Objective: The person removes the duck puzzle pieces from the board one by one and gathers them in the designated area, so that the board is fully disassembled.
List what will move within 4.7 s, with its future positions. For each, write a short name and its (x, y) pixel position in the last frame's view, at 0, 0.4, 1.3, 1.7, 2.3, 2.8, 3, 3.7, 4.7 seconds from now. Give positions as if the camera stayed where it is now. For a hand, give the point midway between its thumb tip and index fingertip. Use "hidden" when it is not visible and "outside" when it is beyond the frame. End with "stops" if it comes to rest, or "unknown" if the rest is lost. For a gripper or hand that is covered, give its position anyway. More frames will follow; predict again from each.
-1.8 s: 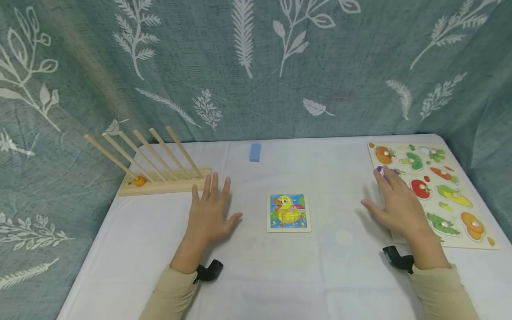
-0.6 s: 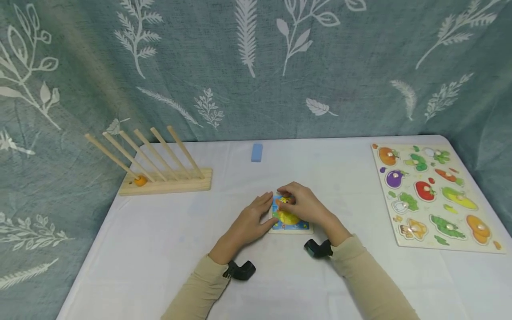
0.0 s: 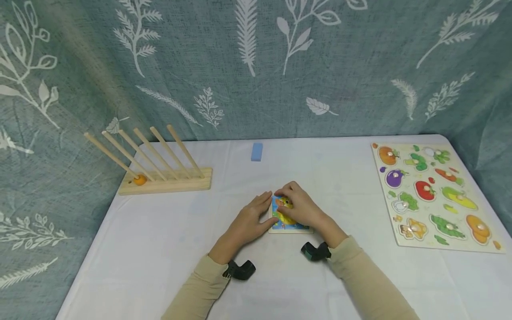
blue puzzle piece with orange duck beak: (278, 201) (277, 200) (297, 187) (321, 175) (320, 170) stops
right hand: (265, 199) (266, 198) (287, 184) (310, 172) (309, 167) (311, 166) (308, 168) (277, 191) (274, 203)

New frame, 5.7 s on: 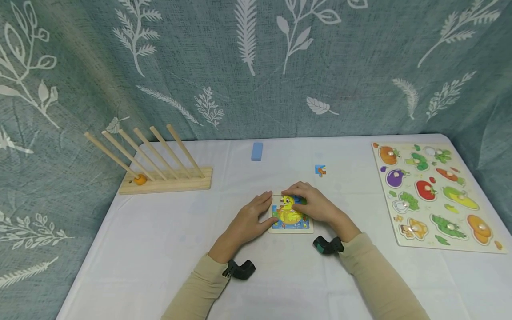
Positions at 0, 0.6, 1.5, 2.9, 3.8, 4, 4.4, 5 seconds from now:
yellow duck head puzzle piece: (290, 202) (289, 202) (296, 193) (337, 169) stops
right hand: (276, 198) (276, 198) (284, 190) (325, 168) (303, 180) (293, 188) (286, 199) (285, 205)

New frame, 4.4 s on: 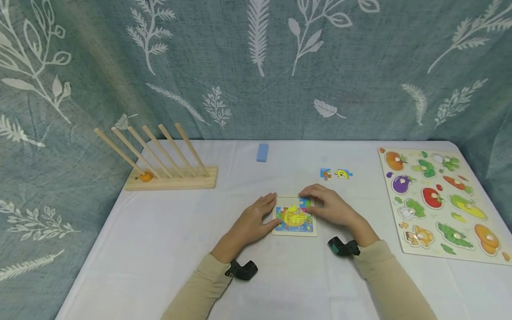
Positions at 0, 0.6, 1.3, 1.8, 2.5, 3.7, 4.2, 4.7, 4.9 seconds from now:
blue and green corner puzzle piece: (305, 203) (305, 204) (306, 202) (305, 201) (338, 184) (359, 175) stops
right hand: (290, 201) (289, 206) (290, 202) (292, 199) (323, 181) (346, 173) (334, 174) (293, 193) (278, 201)

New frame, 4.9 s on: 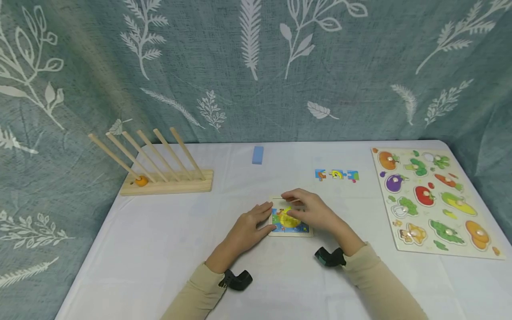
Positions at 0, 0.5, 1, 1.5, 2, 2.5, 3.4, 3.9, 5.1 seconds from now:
blue and yellow duck chest puzzle piece: (278, 216) (278, 215) (278, 215) (278, 215) (278, 215) (278, 214) (296, 198) (323, 188) (321, 188)
right hand: (274, 203) (265, 212) (266, 213) (267, 212) (268, 212) (269, 211) (284, 196) (310, 187) (300, 189)

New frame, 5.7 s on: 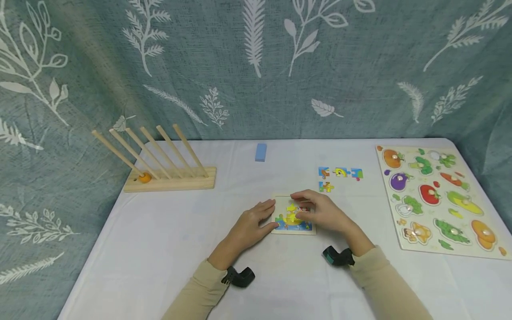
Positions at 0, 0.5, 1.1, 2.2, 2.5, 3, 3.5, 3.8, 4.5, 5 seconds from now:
yellow duck body puzzle piece: (292, 213) (293, 213) (293, 213) (291, 210) (295, 207) (326, 189) (343, 188) stops
right hand: (282, 204) (280, 208) (281, 210) (281, 206) (285, 201) (316, 186) (333, 184) (332, 183) (332, 181) (316, 186)

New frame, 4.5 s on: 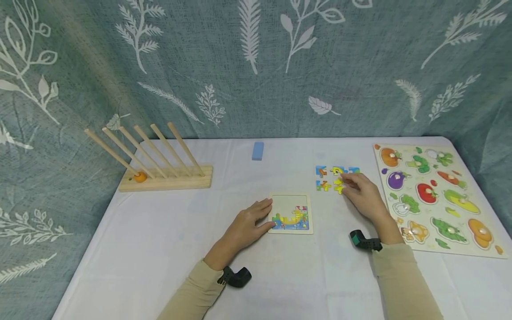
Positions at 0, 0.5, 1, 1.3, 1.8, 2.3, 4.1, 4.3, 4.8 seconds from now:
pink and yellow duck tail puzzle piece: (302, 212) (302, 212) (302, 212) (302, 212) (301, 213) (301, 213) (356, 187) stops
right hand: (329, 180) (314, 185) (290, 200) (287, 206) (285, 212) (286, 212) (341, 185) stops

